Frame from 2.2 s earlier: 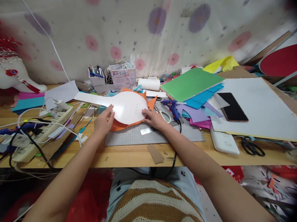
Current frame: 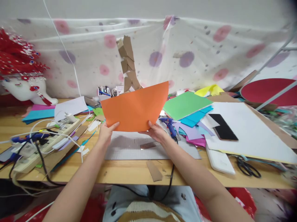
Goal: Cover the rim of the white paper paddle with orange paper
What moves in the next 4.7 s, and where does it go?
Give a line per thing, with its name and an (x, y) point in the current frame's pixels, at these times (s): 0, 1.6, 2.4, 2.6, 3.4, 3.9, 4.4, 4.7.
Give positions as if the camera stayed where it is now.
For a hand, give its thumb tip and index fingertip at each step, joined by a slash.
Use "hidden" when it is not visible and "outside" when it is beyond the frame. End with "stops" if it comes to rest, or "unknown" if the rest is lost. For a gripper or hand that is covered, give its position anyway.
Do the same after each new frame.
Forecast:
white paper paddle with orange paper backing: (133, 108) (136, 115) (112, 104) (125, 111) (131, 128) (129, 127) (131, 126) (134, 128)
left hand: (120, 122)/(116, 118) (111, 116)/(111, 117) (103, 119)/(101, 116) (114, 129)/(117, 123) (125, 152)/(133, 139) (128, 143)/(129, 144) (136, 142)/(136, 143) (128, 127)/(128, 124)
right hand: (149, 122)/(143, 119) (163, 113)/(157, 112) (149, 109)/(147, 109) (153, 106)/(143, 107) (144, 125)/(142, 123) (143, 121)/(141, 117) (159, 134)/(160, 130) (160, 136)/(163, 134)

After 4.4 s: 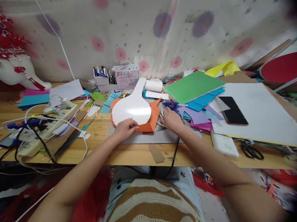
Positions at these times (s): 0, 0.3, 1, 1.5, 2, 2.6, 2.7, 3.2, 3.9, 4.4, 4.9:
white paper paddle with orange paper backing: (132, 111) (135, 113) (134, 116) (99, 89) (109, 100) (112, 104) (112, 104) (111, 103) (115, 101) (117, 99) (118, 94)
white-handled scissors: (161, 115) (164, 115) (164, 114) (159, 106) (141, 109) (142, 111) (142, 110) (144, 111) (146, 109) stops
left hand: (138, 128)/(138, 129) (129, 112)/(128, 109) (118, 122)/(117, 120) (115, 113)/(109, 110) (127, 118)/(123, 116) (129, 120)/(126, 119) (130, 120)/(127, 119) (129, 121)/(125, 119) (131, 119)/(127, 117) (130, 117)/(126, 115) (129, 114)/(126, 112)
right hand: (162, 119)/(163, 115) (163, 121)/(166, 119) (164, 119)/(166, 117) (151, 114)/(158, 108) (138, 115)/(146, 111) (140, 115)/(147, 112) (141, 115)/(147, 112) (143, 116)/(148, 113) (143, 112)/(149, 110) (144, 112)/(149, 111) (144, 110)/(149, 111)

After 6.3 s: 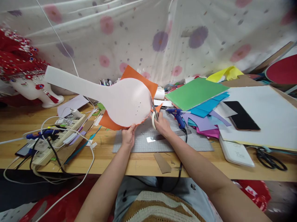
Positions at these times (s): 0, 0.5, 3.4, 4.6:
white paper paddle with orange paper backing: (128, 102) (127, 102) (118, 104) (135, 122)
white-handled scissors: (154, 113) (154, 113) (158, 114) (164, 122)
left hand: (136, 123)/(132, 120) (136, 123)/(132, 119) (117, 124)/(116, 120) (118, 117)/(119, 120)
right hand: (151, 115)/(156, 116) (151, 116)/(155, 117) (155, 114)/(156, 121) (161, 131)/(153, 120)

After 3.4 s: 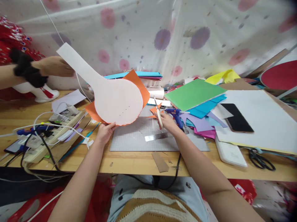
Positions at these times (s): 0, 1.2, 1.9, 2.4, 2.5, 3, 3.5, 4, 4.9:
white paper paddle with orange paper backing: (117, 101) (134, 120) (135, 118) stops
white-handled scissors: (158, 113) (163, 120) stops
left hand: (116, 122)/(114, 118) (117, 115)/(118, 118) (131, 131)/(135, 127) (132, 129)/(136, 126) (132, 132)/(136, 128) (132, 139)/(133, 137) (133, 136)/(132, 136) (133, 134)/(132, 135) (134, 136)/(135, 135)
right hand: (154, 113)/(155, 120) (160, 130)/(152, 119) (147, 135)/(139, 133) (140, 135)/(138, 136) (139, 135)/(138, 135) (141, 134)/(139, 134) (142, 134)/(140, 135) (140, 132)/(141, 133) (141, 131)/(143, 133)

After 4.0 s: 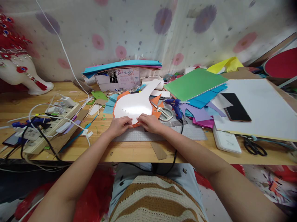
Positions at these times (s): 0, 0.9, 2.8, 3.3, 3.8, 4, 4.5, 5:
blue hot glue gun: (175, 106) (175, 106) (179, 97) (147, 120) (146, 121) (146, 120) (147, 120) (153, 120)
left hand: (132, 125)/(131, 126) (132, 127)/(134, 126) (130, 123)/(134, 117) stops
right hand: (139, 123)/(140, 124) (140, 122)/(141, 124) (173, 103)/(173, 103) (148, 126)/(147, 124) (147, 126)/(146, 124) (146, 126)/(145, 124) (148, 125)/(145, 122) (154, 126)/(152, 123)

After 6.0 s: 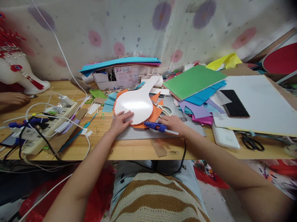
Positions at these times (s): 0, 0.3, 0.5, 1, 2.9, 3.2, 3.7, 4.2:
blue hot glue gun: (157, 126) (159, 125) (161, 124) (164, 122) (176, 99) (174, 100) (174, 104) (174, 104)
left hand: (132, 120)/(134, 113) (132, 120)/(134, 113) (132, 120)/(134, 113) (132, 120)/(134, 113) (131, 120)/(134, 114) (131, 120)/(134, 113) (132, 120)/(136, 117) (134, 121)/(138, 119)
right hand: (159, 129)/(159, 126) (163, 127)/(161, 124) (164, 126)/(162, 123) (167, 124)/(165, 120) (172, 103)/(174, 105) (170, 103)/(173, 104) (153, 126)/(153, 122) (142, 120)/(142, 122)

